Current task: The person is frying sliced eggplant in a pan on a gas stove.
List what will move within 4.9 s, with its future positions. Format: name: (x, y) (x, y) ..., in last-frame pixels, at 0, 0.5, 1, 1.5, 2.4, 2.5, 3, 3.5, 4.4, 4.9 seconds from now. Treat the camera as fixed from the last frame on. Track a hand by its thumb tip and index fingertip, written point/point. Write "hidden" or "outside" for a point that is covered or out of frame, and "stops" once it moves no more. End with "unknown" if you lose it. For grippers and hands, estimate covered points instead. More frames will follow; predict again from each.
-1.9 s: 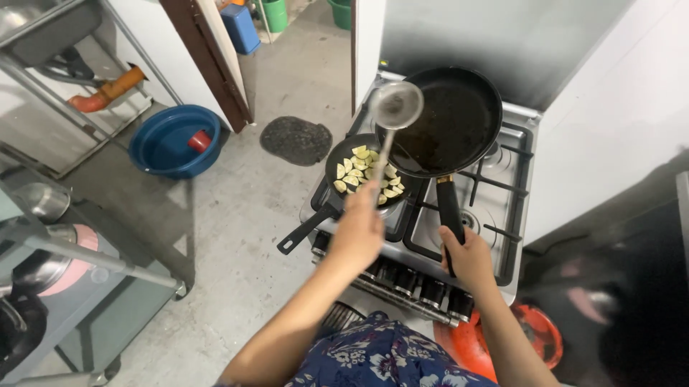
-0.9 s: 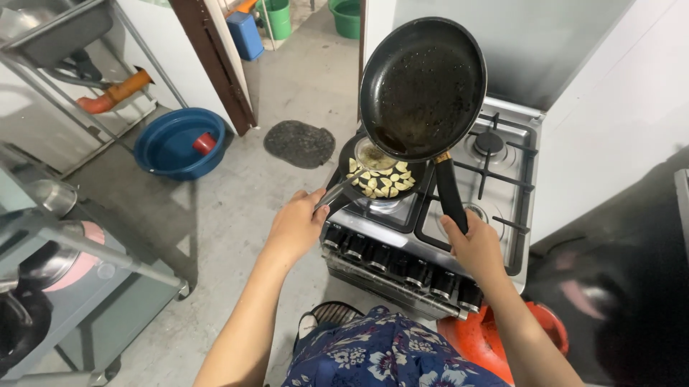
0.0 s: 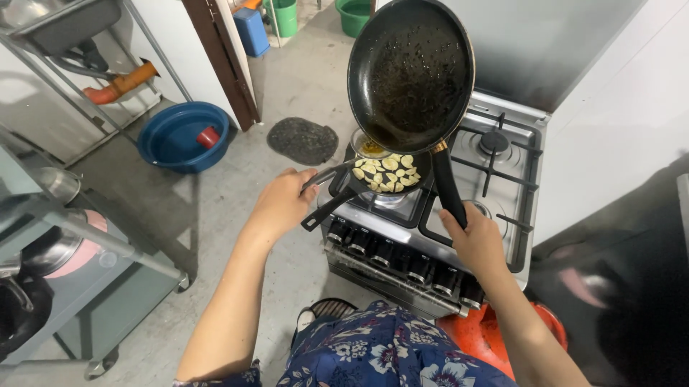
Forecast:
large black frying pan: (411, 75) (399, 68) (417, 60) (446, 65) (427, 91) (422, 92) (417, 82) (453, 89) (469, 111) (492, 123)
metal mesh strainer: (369, 145) (364, 134) (382, 126) (410, 141) (379, 151) (373, 152) (370, 137) (383, 128) (396, 111) (478, 128)
left hand: (316, 187)/(316, 171) (320, 165)/(318, 152) (336, 151)/(334, 139) (351, 168)/(351, 156) (301, 178)/(308, 163) (295, 177)/(302, 161) (297, 163)/(301, 148) (311, 154)/(315, 141) (321, 139)/(325, 124) (454, 156)/(452, 139)
right hand: (442, 213)/(454, 220) (429, 195)/(440, 202) (439, 184)/(450, 190) (463, 195)/(474, 206) (442, 236)/(456, 245) (435, 236)/(449, 243) (415, 217)/(429, 229) (440, 195)/(438, 211) (477, 196)/(472, 213) (496, 196)/(489, 211)

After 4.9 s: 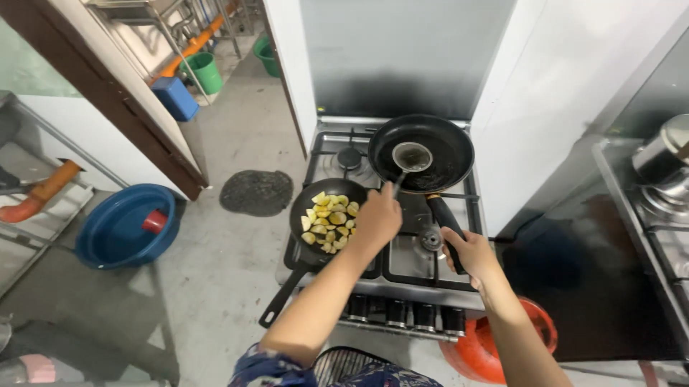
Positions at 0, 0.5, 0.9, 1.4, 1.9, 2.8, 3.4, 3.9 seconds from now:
large black frying pan: (421, 154) (432, 153) stops
metal mesh strainer: (411, 158) (429, 150) stops
small black frying pan with eggplant slices: (333, 217) (333, 217) (336, 219) (348, 216) (348, 224) (354, 209) stops
left hand: (395, 201)/(389, 184) (458, 279)/(459, 261) (301, 302)/(304, 292) (314, 322)/(323, 328) (198, 368)/(221, 361) (221, 370)/(240, 370) (228, 356)/(245, 358) (240, 353)/(254, 356)
right hand: (445, 228)/(444, 244) (456, 216)/(452, 229) (497, 235)/(477, 251) (353, 312)/(344, 312) (326, 305)/(322, 315) (326, 301)/(323, 311) (337, 299)/(334, 310) (346, 293)/(341, 306)

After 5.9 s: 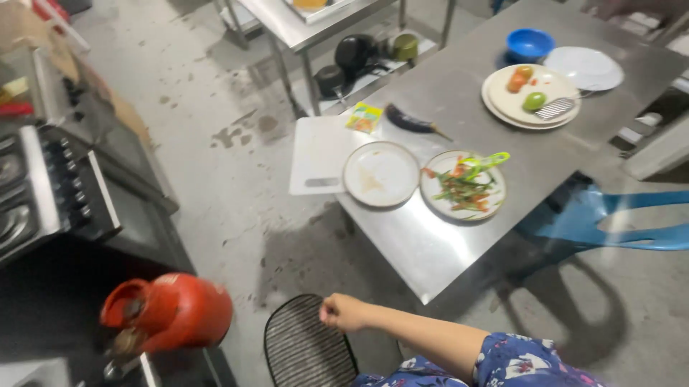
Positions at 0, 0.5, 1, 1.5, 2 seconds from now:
right hand: (325, 316)/(326, 321) (463, 280)/(457, 279) outside outside outside

